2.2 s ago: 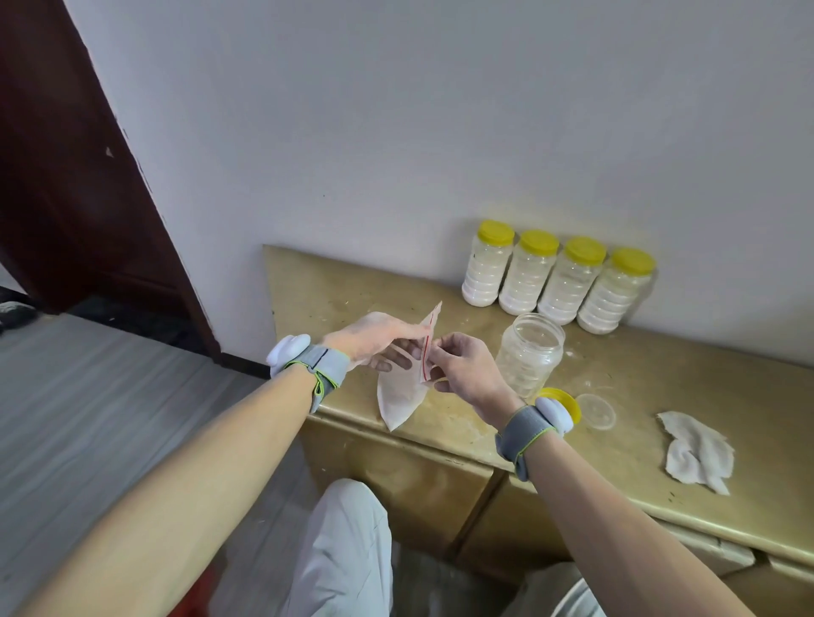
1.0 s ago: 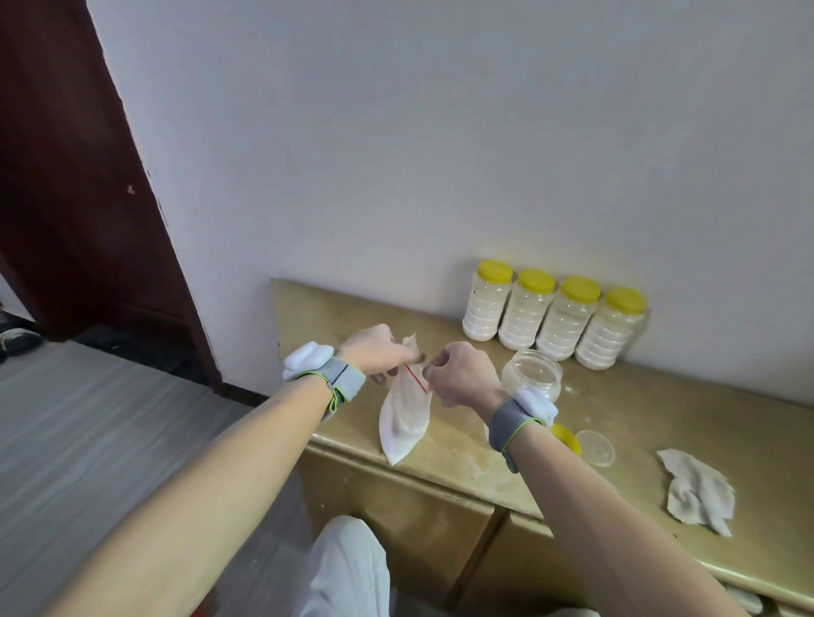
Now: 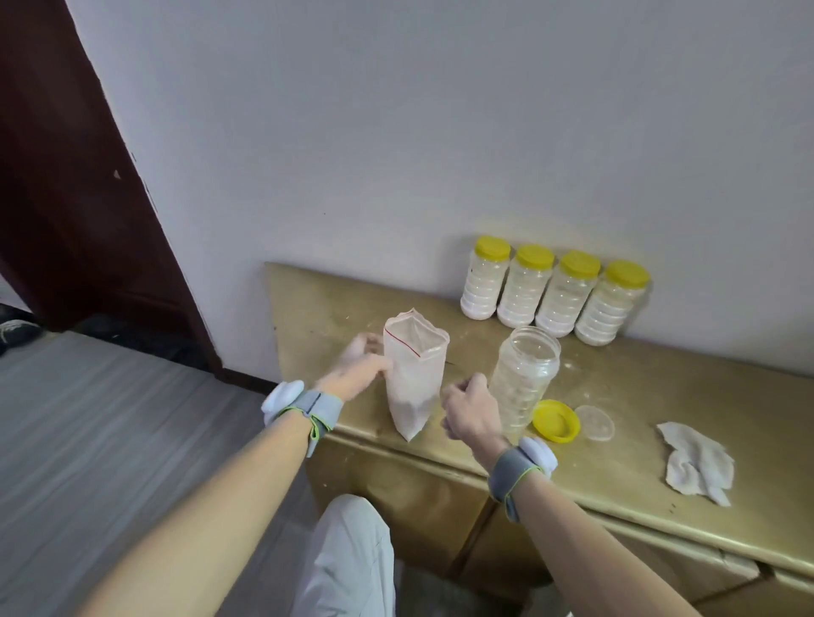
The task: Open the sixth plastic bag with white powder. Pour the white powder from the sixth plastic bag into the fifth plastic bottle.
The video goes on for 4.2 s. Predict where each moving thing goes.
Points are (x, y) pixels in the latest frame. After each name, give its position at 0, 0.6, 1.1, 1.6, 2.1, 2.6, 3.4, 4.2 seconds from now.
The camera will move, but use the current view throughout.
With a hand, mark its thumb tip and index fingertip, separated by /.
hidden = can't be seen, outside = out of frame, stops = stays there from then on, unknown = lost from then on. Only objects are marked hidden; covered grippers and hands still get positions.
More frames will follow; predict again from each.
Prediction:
clear zip bag with red strip: (415, 374) (422, 390) (434, 319) (515, 267) (610, 306) (588, 321) (568, 321) (575, 321)
left hand: (394, 373)/(388, 349) (448, 373)/(432, 367) (406, 272)/(412, 283) (474, 225)/(479, 253) (559, 293)/(549, 301) (540, 339)/(537, 336) (543, 344)/(527, 333) (554, 349)/(548, 330)
right hand: (451, 393)/(456, 393) (415, 423)/(432, 412) (465, 337)/(425, 355) (536, 249)/(521, 261) (648, 295)/(639, 300) (611, 293)/(626, 292) (572, 292)/(598, 285) (577, 288)/(603, 281)

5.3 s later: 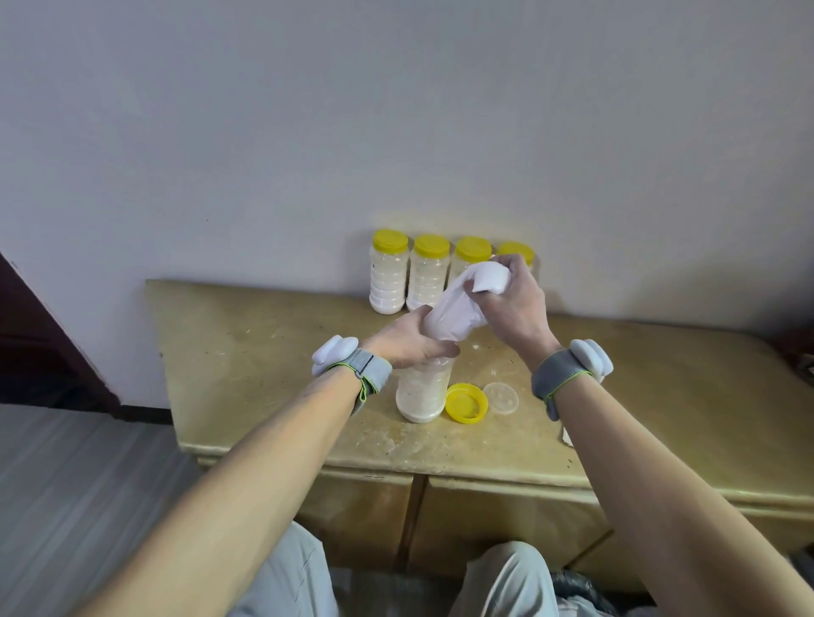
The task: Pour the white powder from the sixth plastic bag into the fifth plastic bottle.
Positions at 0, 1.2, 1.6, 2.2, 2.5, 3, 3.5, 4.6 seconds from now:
right hand: (469, 284)/(488, 261) (468, 284)/(482, 255) (468, 283)/(479, 253) (469, 275)/(475, 266) (468, 277)/(471, 266) (470, 278)/(471, 268) (469, 274)/(463, 261) (467, 276)/(464, 277)

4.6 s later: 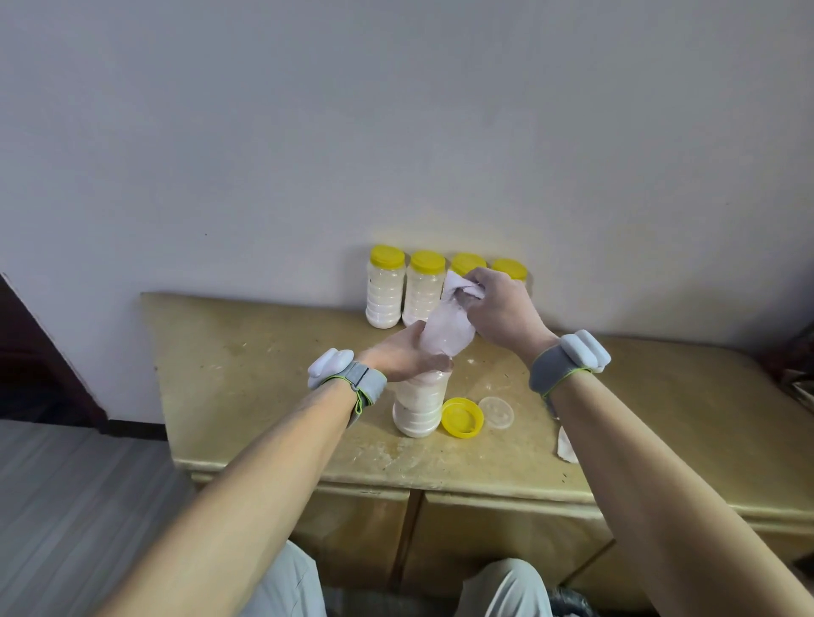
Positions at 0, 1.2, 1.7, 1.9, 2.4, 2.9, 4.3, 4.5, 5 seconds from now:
left hand: (457, 364)/(437, 338) (459, 366)/(440, 335) (460, 364)/(438, 336) (459, 364)/(438, 339) (458, 365)/(439, 334) (457, 366)/(441, 333) (421, 288)/(420, 280) (427, 276)/(426, 275) (412, 265)/(412, 271)
right hand: (465, 293)/(462, 293) (446, 274)/(447, 279) (453, 272)/(465, 294) (450, 265)/(453, 282) (454, 272)/(443, 277) (446, 272)/(452, 283) (435, 290)/(446, 278) (431, 293)/(444, 272) (455, 293)/(468, 302)

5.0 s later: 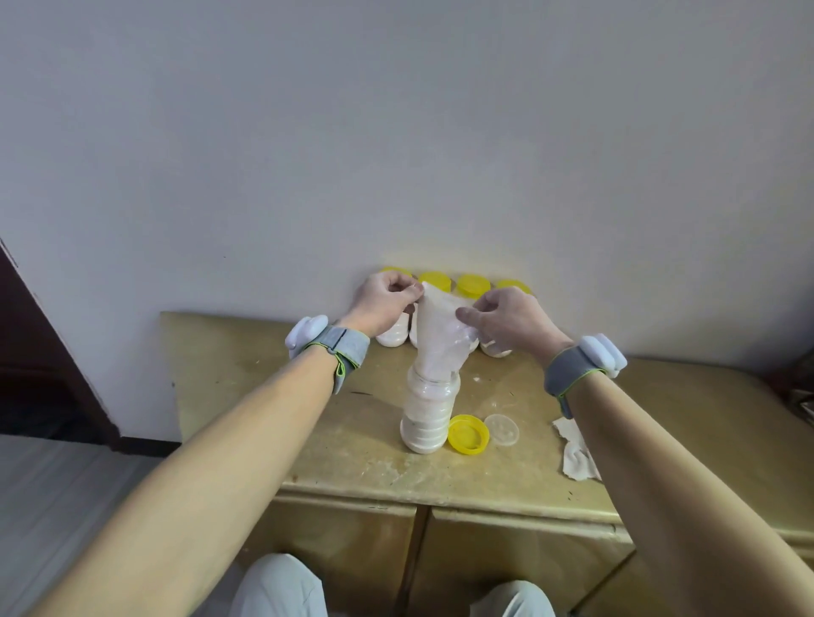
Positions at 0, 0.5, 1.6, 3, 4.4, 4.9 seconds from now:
clear zip bag with red strip: (441, 333) (445, 332) (432, 330) (437, 336) (455, 328) (460, 324)
left hand: (418, 285)/(418, 291) (439, 286)/(433, 306) (418, 289)/(408, 300) (446, 307)/(436, 307) (467, 364)/(450, 363) (467, 364)/(453, 364)
right hand: (459, 311)/(472, 320) (482, 304)/(478, 293) (462, 321)/(470, 317) (455, 321)/(453, 310) (478, 302)/(465, 299) (496, 294)/(468, 287)

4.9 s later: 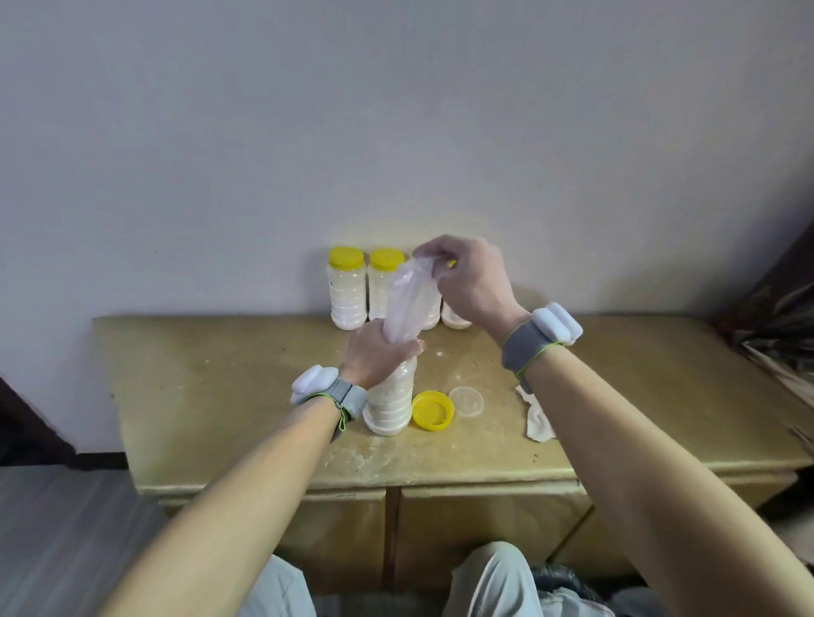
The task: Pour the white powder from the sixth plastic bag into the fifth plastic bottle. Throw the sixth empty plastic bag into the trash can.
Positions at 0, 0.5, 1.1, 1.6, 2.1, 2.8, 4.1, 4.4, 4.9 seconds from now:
clear zip bag with red strip: (410, 300) (416, 305) (418, 302) (416, 300) (406, 305) (417, 308) (576, 463) (622, 554) outside
left hand: (421, 341)/(408, 342) (420, 340)/(409, 344) (419, 340)/(407, 344) (418, 340)/(403, 347) (418, 340)/(407, 340) (421, 341)/(409, 338) (530, 406)/(532, 397) (547, 474)/(546, 455) (538, 479)/(544, 454)
right hand: (441, 266)/(413, 261) (427, 276)/(432, 283) (439, 273)/(438, 278) (448, 265)/(435, 259) (423, 284)/(416, 271) (442, 279)/(433, 288) (557, 460)/(561, 470) (613, 559)/(615, 571) outside

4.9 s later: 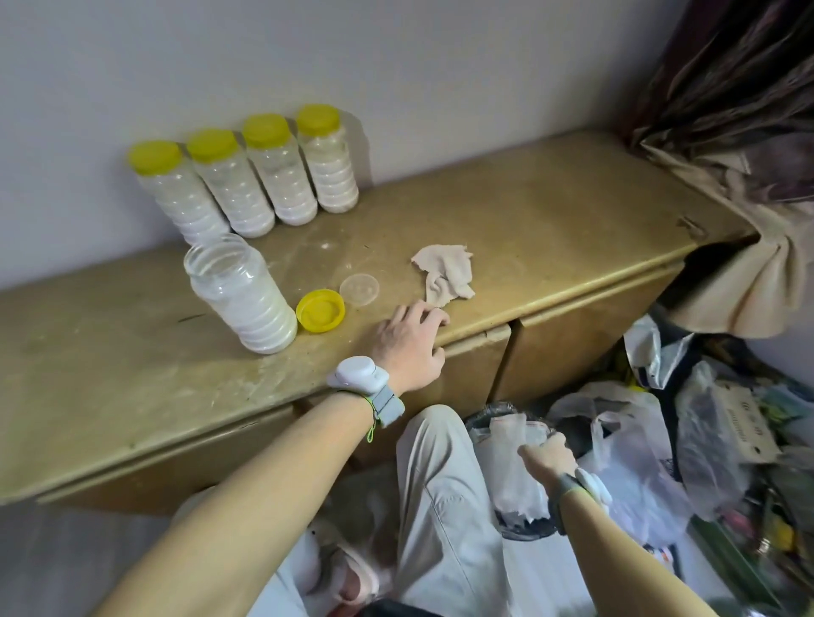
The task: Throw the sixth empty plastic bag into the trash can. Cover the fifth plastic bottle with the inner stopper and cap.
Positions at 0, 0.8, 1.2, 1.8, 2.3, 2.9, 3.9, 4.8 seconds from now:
clear zip bag with red strip: (515, 458) (494, 461) hidden hidden hidden hidden hidden hidden
clear plastic bottle: (242, 296) (242, 296) (232, 301) (253, 291) (229, 317) (230, 326) (236, 329) (236, 332)
yellow bottle cap: (320, 310) (320, 310) (320, 310) (320, 310) (320, 310) (320, 310) (253, 295) (263, 308)
translucent round inner stopper: (359, 290) (359, 290) (353, 288) (366, 270) (258, 284) (259, 298) hidden hidden
left hand: (441, 346)/(444, 319) (319, 255)/(327, 238) (235, 254)/(218, 230) (277, 304)/(234, 282) (234, 355)/(207, 308) (234, 355)/(205, 300) (238, 361)/(214, 306) (238, 364)/(215, 308)
right hand: (521, 446)/(550, 442) (372, 300)/(371, 281) (349, 300)/(352, 289) (360, 281)/(363, 273) (241, 255)/(232, 264) (237, 284)/(228, 270) (264, 325)/(258, 283) (259, 299)/(267, 304)

